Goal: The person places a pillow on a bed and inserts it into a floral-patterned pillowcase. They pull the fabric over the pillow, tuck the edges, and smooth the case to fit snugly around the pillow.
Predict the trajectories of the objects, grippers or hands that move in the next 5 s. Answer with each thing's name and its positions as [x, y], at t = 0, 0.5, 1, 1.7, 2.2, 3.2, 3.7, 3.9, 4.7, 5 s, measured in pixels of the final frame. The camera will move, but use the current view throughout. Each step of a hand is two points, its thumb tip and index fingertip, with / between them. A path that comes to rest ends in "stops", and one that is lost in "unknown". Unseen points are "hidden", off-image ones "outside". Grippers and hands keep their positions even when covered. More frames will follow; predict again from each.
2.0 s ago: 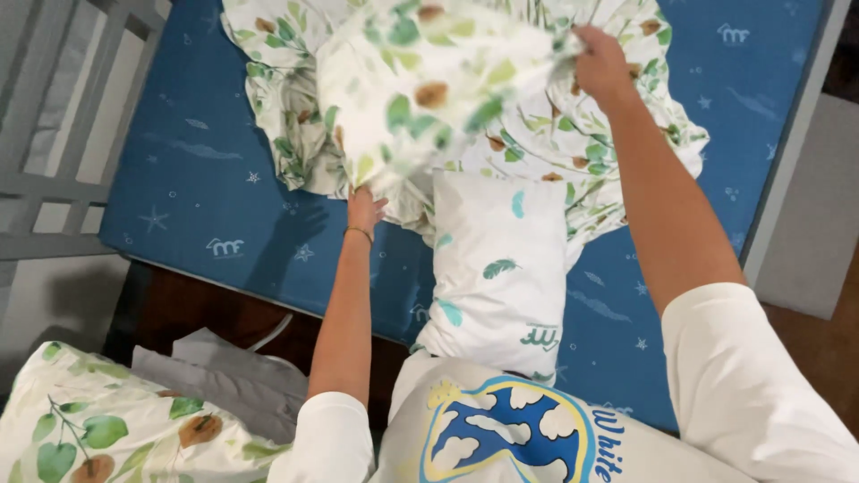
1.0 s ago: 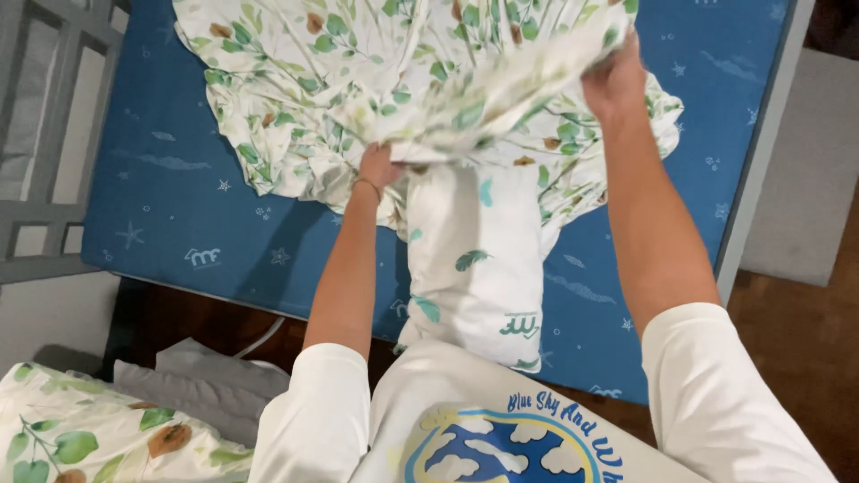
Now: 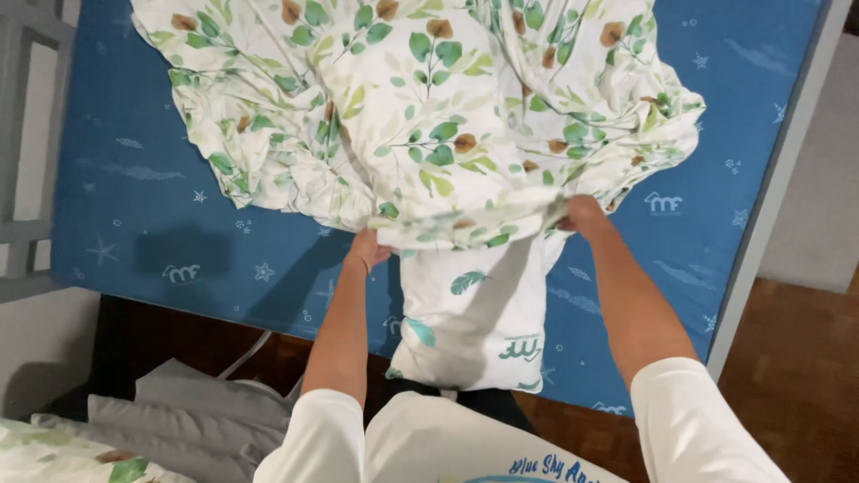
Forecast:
white pillow with teal feather print: [472, 293] [472, 293] [472, 293] [472, 293] [472, 293] [482, 331] [487, 333] [487, 331] [479, 335] [488, 325]
leaf-patterned pillowcase: [432, 134] [472, 54] [421, 119] [423, 127] [422, 139] [411, 155] [411, 161] [413, 160] stops
left hand: [370, 228]/[363, 225] [368, 115]/[340, 85] [356, 211]/[350, 203] [347, 165]/[369, 166] [387, 196]/[372, 179] [493, 249]/[477, 231] [481, 272]/[479, 258] [485, 272]/[481, 256] [460, 224]/[457, 203] [462, 209]/[455, 203]
right hand: [567, 198]/[566, 195] [619, 44]/[609, 19] [584, 179]/[570, 177] [545, 207]/[544, 198] [554, 202]/[556, 205] [546, 215]/[549, 212] [545, 222]/[548, 216] [548, 217]/[546, 209] [552, 222]/[553, 216] [553, 225]/[552, 216]

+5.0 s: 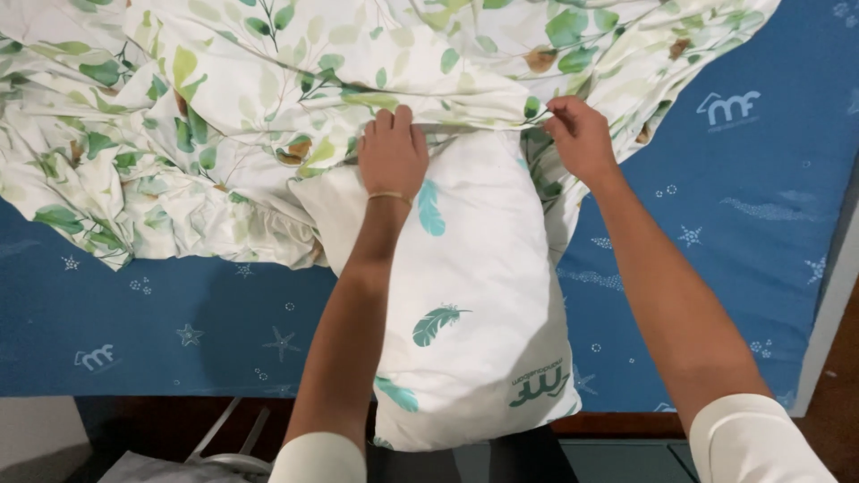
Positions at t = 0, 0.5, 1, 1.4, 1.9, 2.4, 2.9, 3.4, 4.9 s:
white pillow with teal feather print: [466, 291] [465, 295] [462, 304] [454, 296] [415, 297] [408, 300] [396, 285] [405, 283] [415, 297]
leaf-patterned pillowcase: [342, 70] [342, 69] [359, 75] [370, 74] [359, 71] [354, 80] [334, 73] [340, 75] [335, 85]
left hand: [418, 130]/[409, 122] [424, 173]/[416, 165] [356, 171]/[359, 173] [299, 176]/[285, 165] [312, 169]/[303, 158] [312, 168]/[299, 148] [325, 189]/[315, 176] [328, 166]/[313, 146] [367, 210]/[370, 200]
right hand: [548, 120]/[546, 108] [539, 147]/[536, 140] [552, 180]/[550, 175] [553, 174]/[553, 174] [392, 206]/[395, 186] [406, 197]/[412, 193] [395, 182]/[402, 179] [376, 209]/[377, 204] [473, 187]/[485, 156]

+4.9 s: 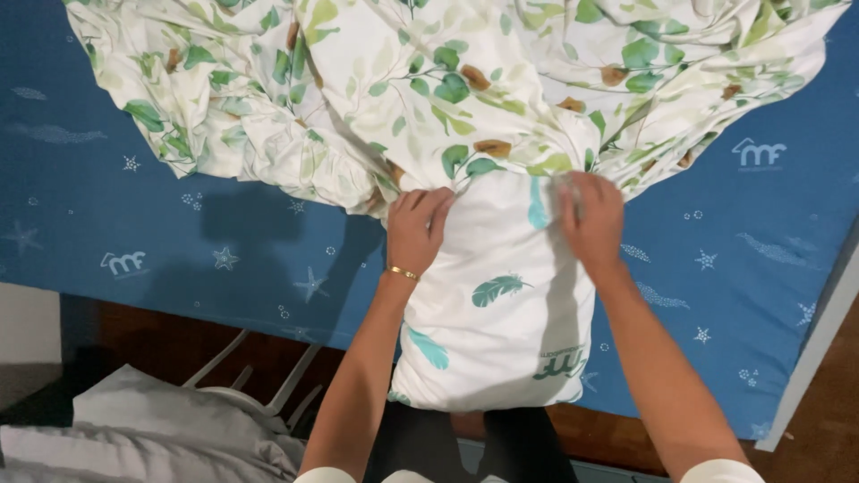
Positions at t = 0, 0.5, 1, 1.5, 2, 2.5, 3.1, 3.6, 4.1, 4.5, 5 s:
white pillow with teal feather print: [493, 279] [479, 278] [484, 279] [492, 278] [493, 282] [505, 290] [507, 278] [519, 301] [505, 340] [496, 336] [478, 324]
leaf-patterned pillowcase: [446, 83] [425, 89] [434, 97] [434, 99] [443, 83] [464, 105] [474, 85] [439, 60] [424, 92] [421, 62] [420, 59]
left hand: [446, 198]/[450, 190] [453, 198]/[457, 192] [414, 243]/[416, 237] [435, 231]/[433, 216] [457, 187]/[458, 175] [495, 274]/[492, 276] [475, 223]/[474, 217] [457, 253]/[455, 243] [435, 264]/[426, 253] [434, 195]/[419, 165] [416, 177]/[412, 172]
right hand: [538, 199]/[557, 174] [482, 212]/[478, 203] [514, 195]/[515, 190] [565, 148]/[569, 129] [573, 197]/[573, 188] [597, 178]/[591, 167] [579, 197]/[582, 194] [589, 233]/[591, 233] [504, 295]/[514, 277] [481, 304]/[491, 283] [444, 307]/[461, 286]

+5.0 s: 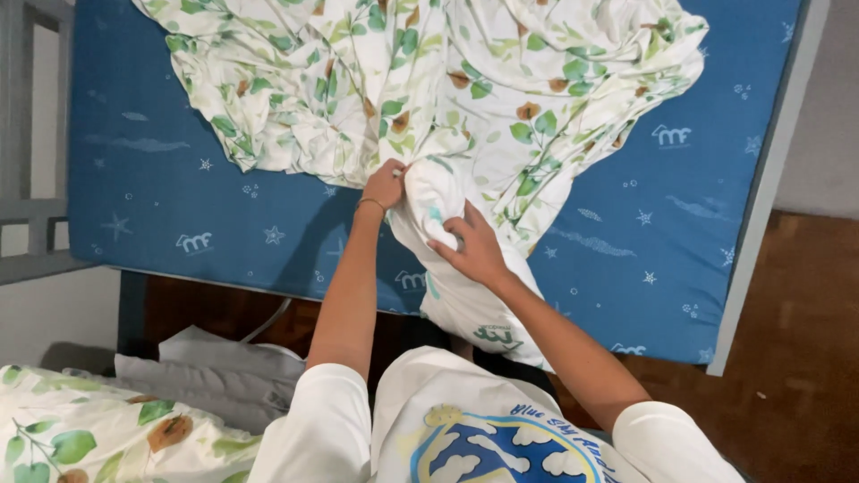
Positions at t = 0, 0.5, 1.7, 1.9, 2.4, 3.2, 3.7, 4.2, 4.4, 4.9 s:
leaf-patterned pillowcase: [409, 83] [401, 95] [406, 97] [402, 95] [390, 76] [408, 94] [387, 97] [390, 112] [394, 121] [409, 138]
left hand: [410, 169]/[407, 170] [395, 191]/[397, 192] [426, 163]/[415, 173] [431, 165]/[417, 170] [396, 123]/[394, 116] [434, 168]/[418, 148] [391, 175]/[378, 173] [404, 180]/[391, 187] [431, 181]/[425, 182] [461, 204]/[463, 197]
right hand: [432, 244]/[445, 230] [439, 262]/[439, 238] [473, 278]/[448, 247] [467, 276]/[481, 224] [497, 250]/[487, 232] [488, 242]/[481, 230] [465, 253]/[460, 237] [458, 265]/[450, 243] [443, 254]/[451, 215] [458, 221]/[468, 195]

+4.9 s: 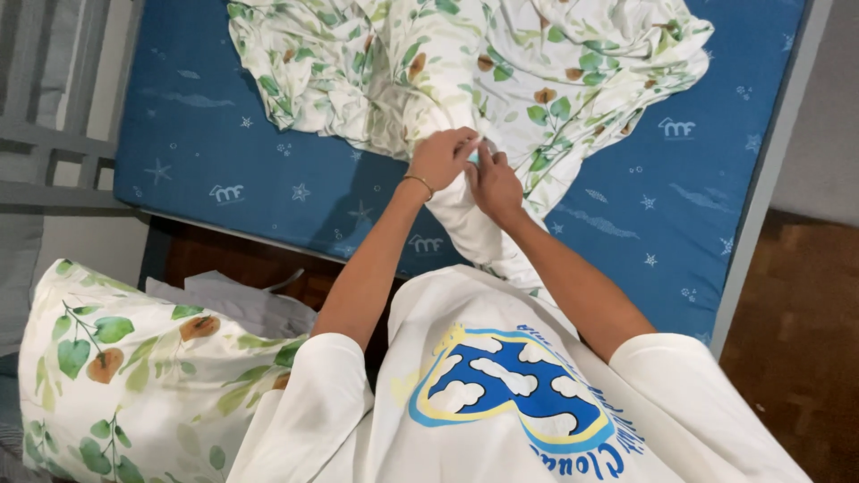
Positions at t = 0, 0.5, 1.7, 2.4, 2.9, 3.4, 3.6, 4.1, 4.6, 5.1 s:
white pillow with teal feather print: [476, 231] [478, 231] [479, 235] [492, 227] [506, 204] [493, 198] [495, 204] [481, 218] [453, 252] [442, 256]
leaf-patterned pillowcase: [435, 75] [437, 79] [434, 84] [438, 92] [446, 66] [467, 41] [464, 64] [469, 97] [445, 117] [422, 127]
left hand: [475, 140]/[477, 138] [477, 138]/[481, 132] [484, 164]/[486, 156] [468, 183]/[453, 191] [534, 129]/[525, 129] [451, 103]/[429, 98] [452, 140]/[439, 138] [452, 177]/[448, 167] [440, 220]/[436, 211] [420, 213]/[407, 213]
right hand: [470, 169]/[480, 148] [451, 187]/[468, 148] [462, 192]/[490, 136] [505, 170]/[499, 157] [513, 157]/[549, 113] [547, 159]/[556, 147] [546, 164]/[562, 145] [549, 161]/[562, 126] [510, 197]/[511, 177] [487, 185]/[493, 172]

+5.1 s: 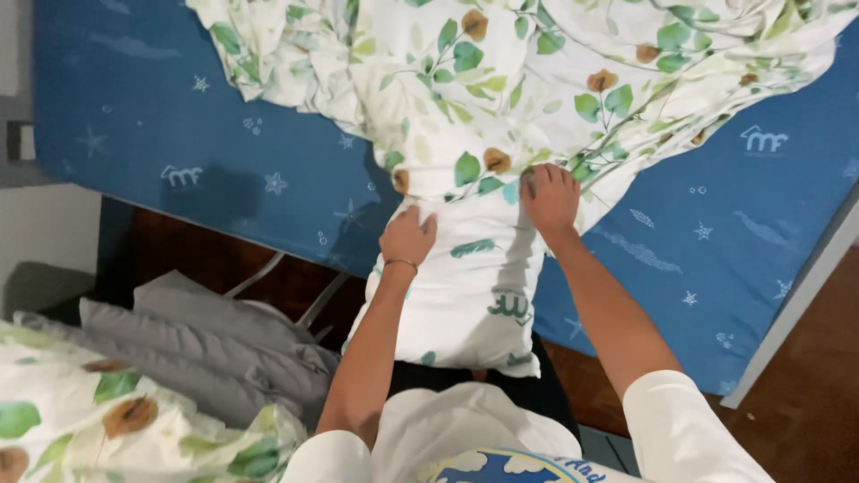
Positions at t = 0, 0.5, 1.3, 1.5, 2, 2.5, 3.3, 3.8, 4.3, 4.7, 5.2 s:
white pillow with teal feather print: [460, 268] [468, 267] [461, 271] [466, 267] [489, 263] [532, 231] [522, 211] [518, 230] [510, 230] [528, 229] [530, 214]
leaf-patterned pillowcase: [446, 99] [442, 95] [454, 123] [457, 132] [466, 109] [498, 84] [489, 72] [481, 101] [476, 101] [482, 96] [471, 72]
left hand: [437, 216]/[420, 211] [434, 185]/[443, 177] [404, 199]/[409, 191] [419, 233]/[427, 229] [437, 211]/[433, 204] [532, 166]/[533, 139] [504, 148]/[504, 124] [475, 212]/[480, 209] [458, 214]/[453, 214] [474, 223]/[473, 217] [540, 140]/[538, 129]
right hand: [523, 181]/[533, 166] [533, 177]/[551, 158] [544, 241]/[535, 231] [576, 204]/[577, 192] [583, 181]/[594, 190] [548, 179]/[554, 183] [575, 175]/[614, 154] [601, 136]/[608, 113] [599, 186]/[602, 181] [585, 73]/[586, 68] [556, 64]/[557, 66]

